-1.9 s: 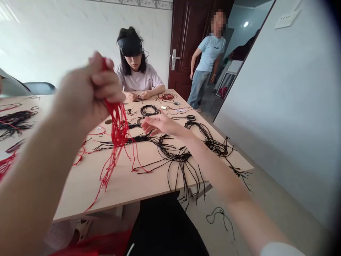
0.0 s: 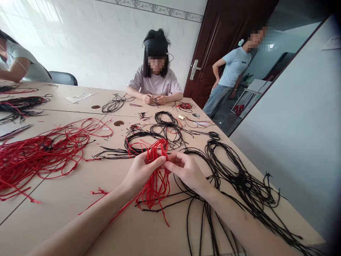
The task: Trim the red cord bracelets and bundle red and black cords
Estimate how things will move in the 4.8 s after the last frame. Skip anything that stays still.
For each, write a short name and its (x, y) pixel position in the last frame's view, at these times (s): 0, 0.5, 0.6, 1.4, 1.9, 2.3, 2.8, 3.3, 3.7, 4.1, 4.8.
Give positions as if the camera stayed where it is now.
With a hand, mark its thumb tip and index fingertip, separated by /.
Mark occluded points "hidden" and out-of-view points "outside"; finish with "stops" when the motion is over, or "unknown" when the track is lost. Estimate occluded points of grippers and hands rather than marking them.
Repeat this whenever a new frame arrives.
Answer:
left hand: (168, 155)/(165, 156) (169, 156)/(166, 157) (169, 156)/(166, 158) (167, 156)/(169, 159) (163, 154)/(170, 155) (168, 155)/(171, 153) (168, 157)/(170, 158) (166, 155)/(165, 153) (161, 150)/(166, 154) (169, 157)/(167, 157) (166, 155)/(164, 158)
right hand: (161, 164)/(166, 164) (164, 162)/(165, 162) (163, 163)/(165, 163) (164, 164)/(166, 163) (165, 162)/(164, 162) (166, 162)/(166, 163) (164, 164)/(160, 163) (165, 163)/(162, 165) (165, 162)/(163, 160) (166, 161)/(162, 159) (172, 162)/(163, 167)

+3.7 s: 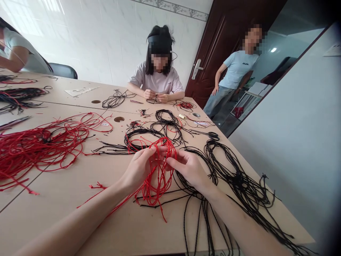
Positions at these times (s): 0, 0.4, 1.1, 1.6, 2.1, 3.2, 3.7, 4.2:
left hand: (162, 147)/(167, 152) (169, 154)/(167, 154) (166, 152)/(164, 156) (168, 156)/(165, 157) (169, 158)/(164, 159) (168, 157)/(163, 157) (169, 157)/(163, 159) (169, 155)/(167, 158)

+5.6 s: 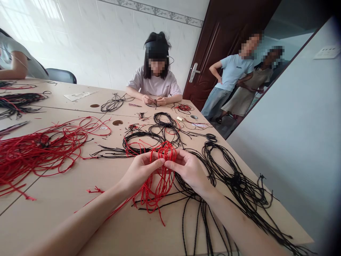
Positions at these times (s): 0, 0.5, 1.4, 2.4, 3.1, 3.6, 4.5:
right hand: (163, 163)/(167, 159) (163, 166)/(166, 158) (161, 168)/(165, 160) (161, 170)/(163, 160) (160, 169)/(164, 159) (168, 163)/(160, 157) (165, 165)/(168, 161)

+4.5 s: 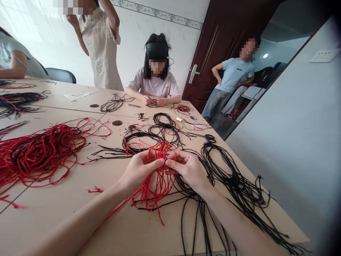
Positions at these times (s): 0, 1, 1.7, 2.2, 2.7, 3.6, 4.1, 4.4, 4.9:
right hand: (164, 165)/(167, 161) (163, 164)/(167, 161) (167, 160)/(166, 157) (165, 161)/(167, 158) (162, 166)/(167, 158) (163, 163)/(166, 161) (164, 160)/(166, 160) (164, 160)/(162, 161) (205, 149)/(208, 152)

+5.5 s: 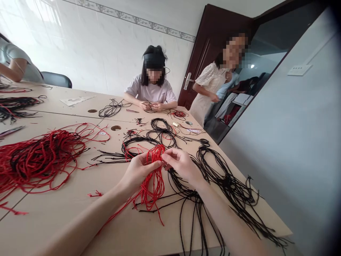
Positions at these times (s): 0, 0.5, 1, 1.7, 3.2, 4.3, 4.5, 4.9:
left hand: (165, 160)/(164, 156) (167, 161)/(164, 161) (168, 164)/(165, 160) (168, 165)/(164, 162) (163, 173)/(165, 173) unknown
right hand: (161, 154)/(161, 157) (166, 157)/(166, 159) (165, 159)/(165, 161) (164, 159)/(165, 161) (159, 158)/(157, 160) outside outside unknown

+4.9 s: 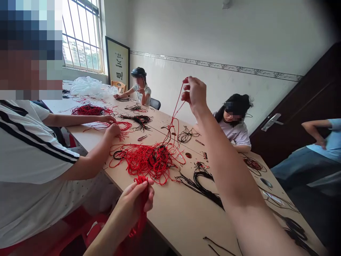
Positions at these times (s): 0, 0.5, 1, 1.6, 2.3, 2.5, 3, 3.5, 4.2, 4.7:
bundle of red cord bracelets: (140, 203) (155, 182) (145, 161) (151, 161) (154, 160) (166, 181) (169, 206) (177, 209) (176, 207) (173, 212)
single red cord bracelet: (176, 114) (177, 168) (210, 121) (186, 116) (210, 133) (198, 143) (203, 170) (209, 177) (218, 176) hidden
left hand: (151, 182)/(152, 184) (162, 158)/(169, 156) (159, 128)/(158, 130) (162, 142)/(162, 145) (168, 140)/(164, 145) (183, 160)/(176, 163) (192, 187)/(181, 186) (198, 188)/(192, 194) (182, 178)/(180, 182) (180, 198)/(180, 206)
right hand: (185, 78)/(179, 84) (181, 165)/(179, 177) (251, 83)/(241, 93) (206, 76)/(198, 72) (216, 82)/(212, 73) (216, 91)/(208, 82) (224, 146)/(208, 138) (235, 152)/(218, 142) (271, 179)/(253, 162) (184, 208)/(173, 211)

